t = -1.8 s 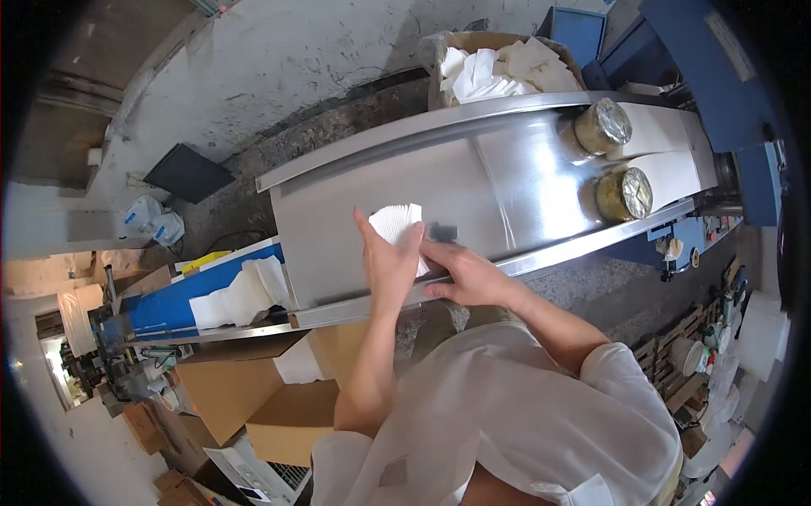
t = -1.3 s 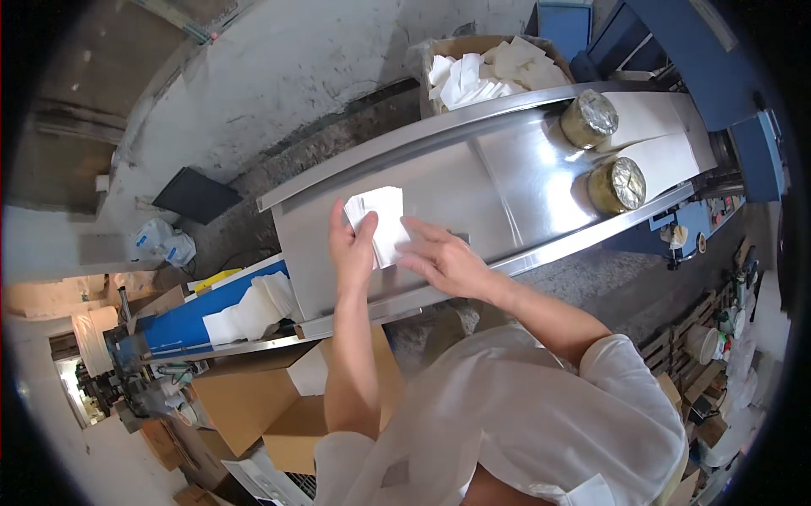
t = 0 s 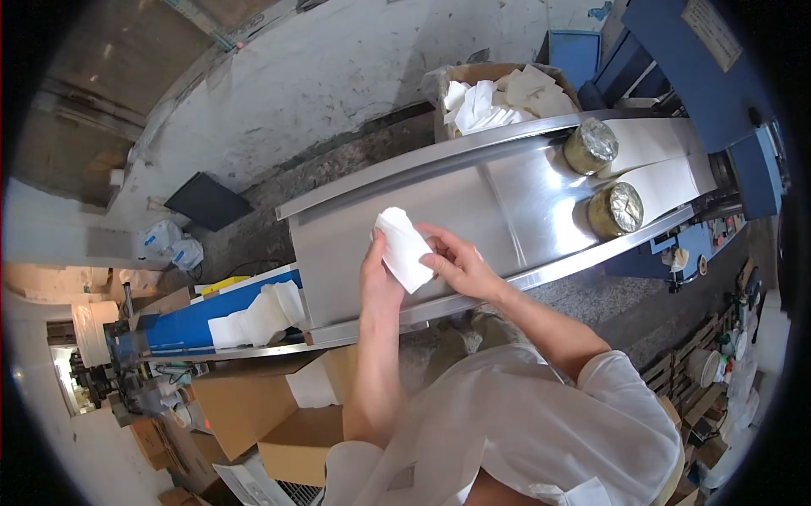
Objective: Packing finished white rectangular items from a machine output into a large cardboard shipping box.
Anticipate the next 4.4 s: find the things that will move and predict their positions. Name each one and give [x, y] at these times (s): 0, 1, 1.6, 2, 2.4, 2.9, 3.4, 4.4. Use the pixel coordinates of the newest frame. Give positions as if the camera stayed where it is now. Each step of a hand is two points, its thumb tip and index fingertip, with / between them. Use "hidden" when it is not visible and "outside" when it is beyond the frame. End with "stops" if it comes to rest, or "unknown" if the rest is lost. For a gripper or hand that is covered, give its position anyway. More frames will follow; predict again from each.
small stack of white paper bags: [404, 249] [436, 255] [427, 239] [434, 235] [437, 238] [443, 247] [425, 231] [422, 220]
left hand: [373, 230]/[393, 220] [406, 237]/[428, 234] [398, 230]/[400, 217] [421, 253]/[404, 227] [424, 260]/[395, 227] [425, 262]/[418, 235] [395, 224]/[412, 215] [257, 310]/[249, 311]
right hand: [424, 258]/[417, 227] [430, 253]/[434, 229] [448, 252]/[459, 211] [456, 247]/[453, 199] [441, 253]/[460, 198] [455, 264]/[450, 220] [432, 239]/[432, 234] [399, 262]/[395, 231]

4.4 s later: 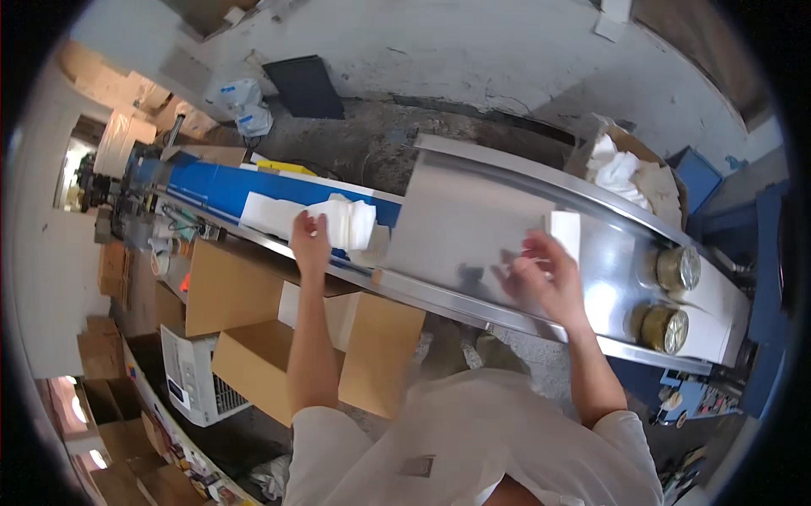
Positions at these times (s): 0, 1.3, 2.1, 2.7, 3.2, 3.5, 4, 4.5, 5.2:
thick stack of white paper bags: [342, 223] [333, 225] [328, 225] [311, 217] [402, 210] [454, 230] [467, 234] [474, 237] [456, 232]
left hand: [320, 216]/[308, 211] [314, 207]/[310, 223] [324, 216]/[321, 215] [314, 213]/[309, 206] [392, 213]/[381, 194] [438, 230]/[429, 219] [421, 214]/[421, 220] [432, 222]/[426, 232] [415, 221]/[419, 222]
right hand: [520, 263]/[528, 233] [353, 241]/[362, 218] [330, 242]/[360, 225] [316, 229]/[345, 214] [425, 233]/[446, 211] [470, 256]/[494, 242] [491, 259]/[524, 235] [497, 256]/[524, 231] [453, 273]/[476, 234]

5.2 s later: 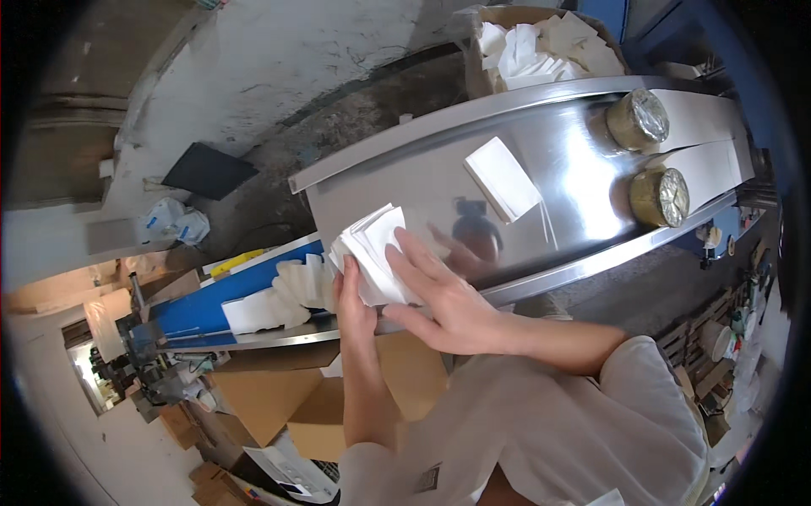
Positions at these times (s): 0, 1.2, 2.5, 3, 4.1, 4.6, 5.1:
thick stack of white paper bags: [379, 256] [394, 241] [421, 255] stops
left hand: [346, 257]/[355, 248] [380, 245]/[367, 235] [404, 254]/[394, 258] [390, 255]/[366, 247] [397, 252]/[384, 246] [373, 243]/[347, 234] [382, 255]/[354, 237]
right hand: [397, 307]/[395, 251] [425, 254]/[438, 200] [453, 261]/[466, 214] [465, 272]/[476, 215] [451, 276]/[467, 213] [451, 238]/[453, 187] [473, 254]/[476, 193]

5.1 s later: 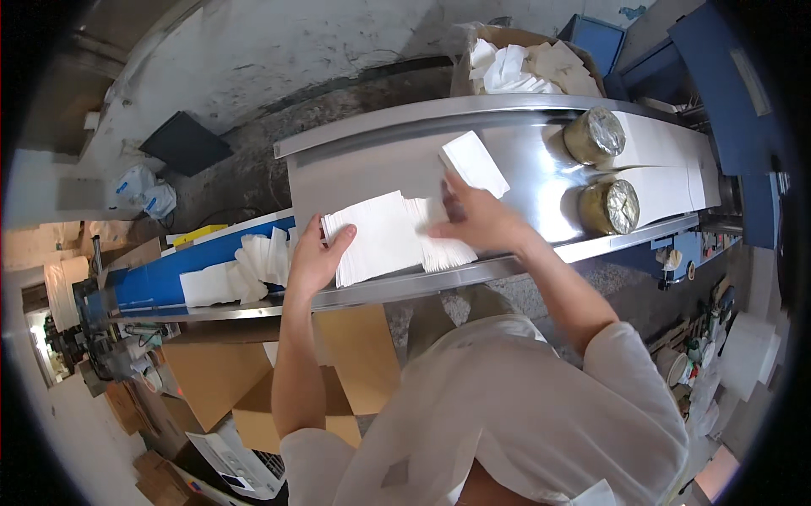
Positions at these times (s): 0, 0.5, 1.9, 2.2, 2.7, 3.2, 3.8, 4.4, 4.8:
thick stack of white paper bags: [392, 235] [389, 232] [384, 222] [396, 234] [395, 216] [388, 214] [394, 224] [385, 201] [386, 198]
left hand: [349, 229]/[324, 212] [365, 242]/[316, 218] [379, 243]/[344, 228] [385, 230]/[370, 231] [352, 214]/[351, 217] [361, 224]/[354, 214] [339, 176]/[362, 201] [375, 207]/[344, 196] [398, 207]/[360, 198]
right hand: [436, 234]/[445, 182] [422, 277]/[453, 196] [422, 273]/[430, 202] [421, 257]/[430, 200] [421, 206]/[451, 145] [427, 193]/[454, 146] [394, 185]/[427, 196] [414, 200]/[441, 152] [408, 205]/[421, 164]

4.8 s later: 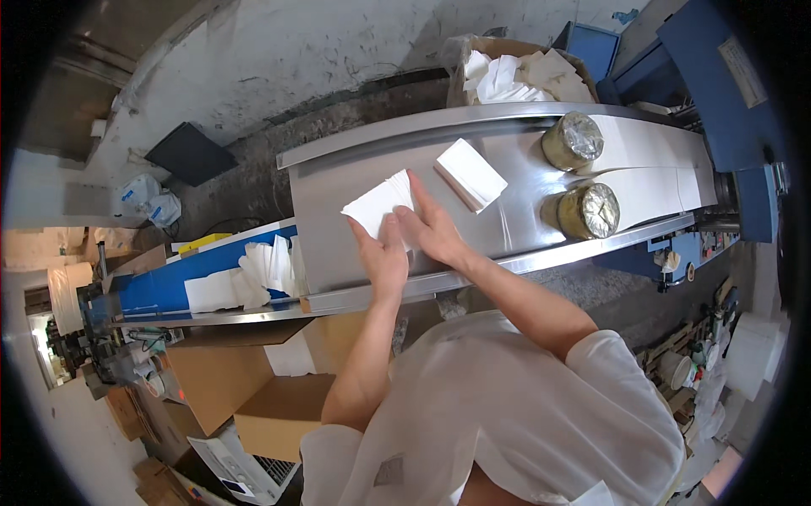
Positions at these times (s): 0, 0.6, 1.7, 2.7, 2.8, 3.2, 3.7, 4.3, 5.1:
thick stack of white paper bags: [381, 207] [389, 206] [395, 205] [380, 209] [378, 209] [374, 205] [370, 206] [376, 208] [372, 258]
left hand: [393, 216]/[358, 208] [363, 210]/[344, 189] [422, 241]/[358, 200] [385, 216]/[351, 199] [384, 223]/[341, 204] [374, 228]/[332, 200] [371, 231]/[327, 201] [376, 224]/[339, 209] [339, 257]/[328, 239]
right hand: [402, 213]/[415, 174] [443, 184]/[415, 161] [441, 192]/[432, 177] [410, 199]/[407, 170] [416, 208]/[411, 169] [428, 210]/[421, 153] [424, 210]/[415, 157] [395, 227]/[411, 175] [412, 296]/[424, 184]

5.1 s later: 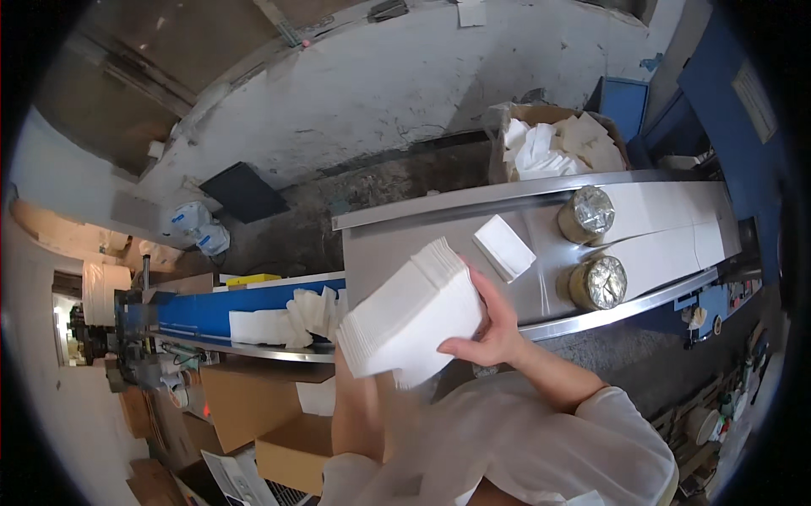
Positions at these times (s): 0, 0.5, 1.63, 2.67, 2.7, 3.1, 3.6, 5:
small stack of white paper bags: [504, 248] [504, 248] [504, 248] [504, 248] [504, 248] [504, 248] [503, 243] [454, 271]
thick stack of white paper bags: [411, 316] [408, 325] [442, 284] [432, 289] [434, 290] [421, 288] [394, 286] [404, 285]
left hand: [381, 312]/[373, 295] [384, 336]/[398, 309] [456, 303]/[400, 253] [430, 286]/[392, 259] [433, 288]/[394, 261] [405, 290]/[412, 260] [374, 287]/[386, 260] [425, 280]/[358, 259]
right hand: [442, 352]/[459, 259] [444, 370]/[454, 284] [456, 294]/[449, 240] [437, 278]/[425, 274] [438, 278]/[427, 273] [444, 283]/[452, 250] [504, 250]/[527, 218] [457, 292]/[479, 243]

